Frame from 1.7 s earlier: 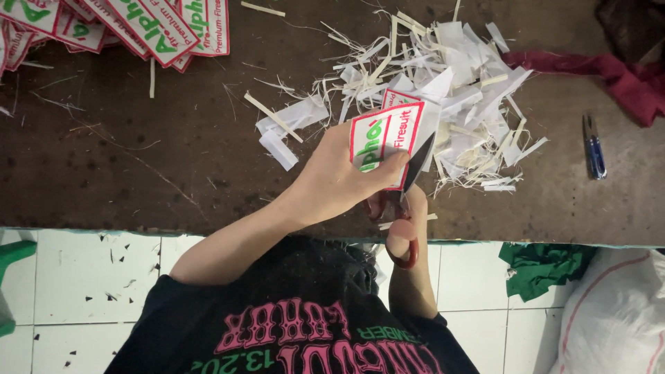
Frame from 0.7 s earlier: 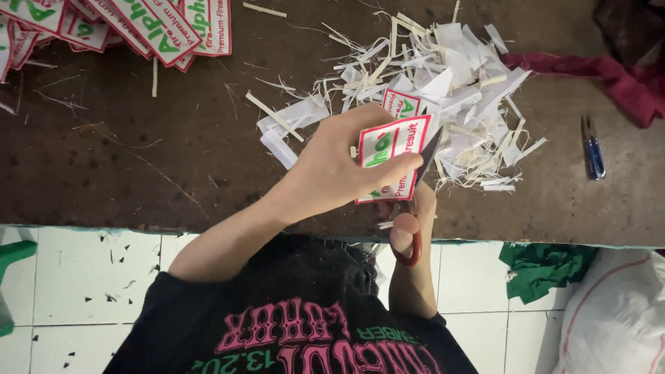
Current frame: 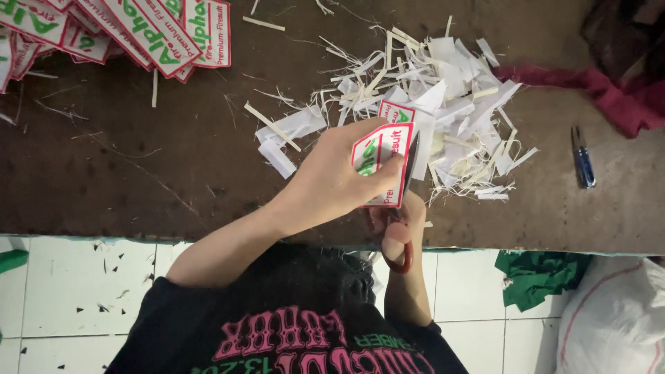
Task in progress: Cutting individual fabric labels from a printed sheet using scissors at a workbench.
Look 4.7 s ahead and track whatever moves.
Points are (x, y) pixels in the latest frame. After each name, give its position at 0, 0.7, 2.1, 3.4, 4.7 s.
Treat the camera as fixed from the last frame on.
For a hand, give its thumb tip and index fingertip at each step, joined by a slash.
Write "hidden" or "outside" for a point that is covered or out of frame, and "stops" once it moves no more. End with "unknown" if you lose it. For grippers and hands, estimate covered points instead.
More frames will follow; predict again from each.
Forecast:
red-handled scissors: (400, 208) (402, 203) (487, 225) (480, 224) (426, 188)
Alpha fabric label with wide white margin: (400, 114) (400, 114) (400, 114) (460, 51) (443, 109)
left hand: (401, 157)/(393, 164) (407, 162)/(403, 154) outside (400, 71)/(398, 63) (392, 112)/(405, 118)
right hand: (408, 236)/(377, 222) (409, 233)/(387, 220) (520, 245)/(454, 202) (498, 228)/(455, 205) (438, 188)/(390, 183)

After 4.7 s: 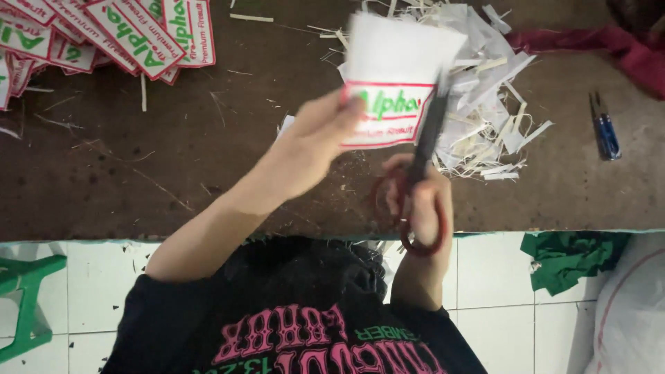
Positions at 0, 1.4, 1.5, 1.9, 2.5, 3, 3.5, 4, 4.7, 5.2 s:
red-handled scissors: (418, 175) (381, 191) (373, 187) (373, 192) (376, 194) (377, 195) (372, 190) (374, 194) stops
Alpha fabric label with wide white margin: (395, 88) (314, 94) (313, 95) (316, 114) (312, 107) (318, 113) (318, 116) (320, 121) (331, 126) (336, 132)
left hand: (365, 97)/(385, 103) (347, 129)/(353, 137) (350, 132)/(358, 129) (378, 159)/(378, 133) (372, 150)/(367, 124) (363, 151)/(368, 134) (358, 142)/(379, 136) (351, 144)/(378, 144) (362, 146)/(371, 137) (373, 155)/(365, 141)
right hand: (428, 174)/(383, 172) (379, 222)/(348, 181) (372, 219)/(343, 177) (373, 222)/(347, 205) (365, 221)/(345, 204) (370, 225)/(353, 207) (369, 225)/(350, 202) (378, 231)/(353, 209) (390, 226)/(360, 216) (386, 224)/(351, 194)

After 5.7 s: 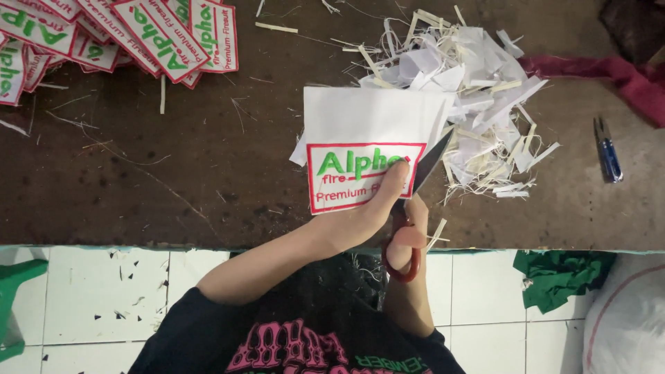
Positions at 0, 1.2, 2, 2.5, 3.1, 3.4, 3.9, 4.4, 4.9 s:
Alpha fabric label with wide white margin: (371, 150) (365, 153) (373, 159) (402, 125) (403, 118) (406, 120) (411, 138) (408, 137) (416, 153)
left hand: (403, 175)/(390, 168) (402, 178)/(393, 194) (395, 174)/(391, 182) (392, 161)/(393, 166) (405, 163)/(393, 172) (405, 164)/(393, 169) (404, 176)/(397, 176) (404, 183)/(399, 184) (404, 188)/(397, 195)
right hand: (431, 245)/(375, 182) (421, 230)/(378, 166) (427, 240)/(373, 204) (422, 250)/(361, 214) (427, 266)/(368, 213) (424, 257)/(381, 238) (416, 247)/(375, 238) (424, 267)/(369, 221) (426, 263)/(373, 213)

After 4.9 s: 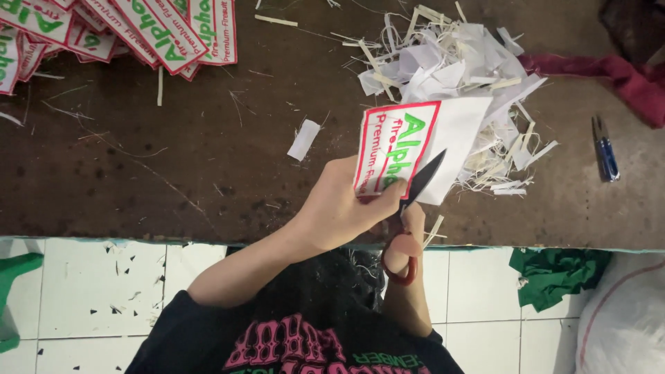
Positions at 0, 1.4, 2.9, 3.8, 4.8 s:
red-handled scissors: (403, 215) (403, 216) (394, 227) (404, 208) (427, 201)
Alpha fabric label with wide white margin: (414, 149) (401, 176) (374, 171) (379, 190) (378, 164)
left hand: (401, 183)/(395, 190) (401, 181)/(373, 198) (393, 156)/(380, 163) (402, 170)/(379, 183) (371, 147)/(380, 136)
right hand: (422, 258)/(370, 209) (412, 250)/(372, 212) (418, 265)/(352, 227) (409, 244)/(368, 228) (382, 203)/(393, 175)

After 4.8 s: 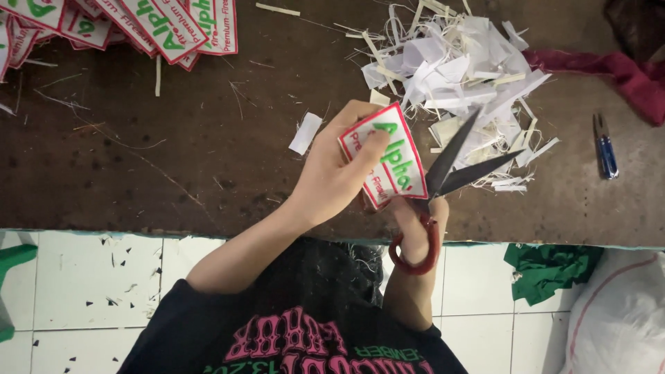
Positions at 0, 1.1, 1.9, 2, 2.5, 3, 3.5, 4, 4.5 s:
red-handled scissors: (431, 194) (430, 209) (416, 207) (416, 208) (413, 209) (407, 209) stops
Alpha fabric label with wide white margin: (384, 156) (370, 106) (395, 115) (395, 115) (398, 117) (393, 116) (397, 126) (384, 129) (391, 139)
left hand: (379, 138)/(387, 127) (401, 157)/(391, 168) (406, 158)/(398, 166) (407, 158)/(397, 169) (406, 160)/(391, 166) (406, 162)/(394, 167) (408, 170)/(393, 174) (407, 155)/(379, 176) (407, 164)/(372, 178)
right hand: (386, 196)/(397, 167) (426, 259)/(400, 183) (419, 237)/(386, 225) (417, 236)/(389, 229) (417, 239)/(377, 205) (418, 240)/(389, 230) (420, 241)/(388, 226) (410, 246)/(382, 222) (408, 235)/(388, 229)

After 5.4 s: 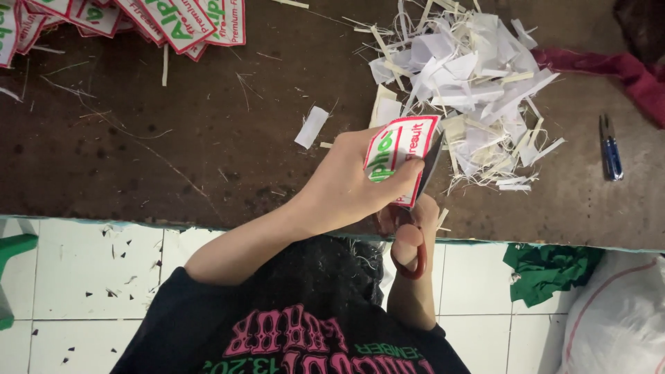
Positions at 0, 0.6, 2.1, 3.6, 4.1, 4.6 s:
red-handled scissors: (410, 206) (411, 210) (409, 206) (414, 206) (432, 203) (429, 196)
Alpha fabric label with wide white margin: (401, 158) (400, 156) (398, 168) (395, 166) (398, 172) (395, 168)
left hand: (416, 164)/(387, 178) (419, 154)/(416, 157) (416, 140)/(405, 148) (412, 140)/(403, 146) (409, 152)/(414, 151) (409, 152)/(413, 151)
right hand: (416, 239)/(384, 220) (417, 251)/(380, 206) (409, 238)/(383, 220) (399, 231)/(393, 197) (395, 236)/(436, 177) (392, 230)/(435, 172)

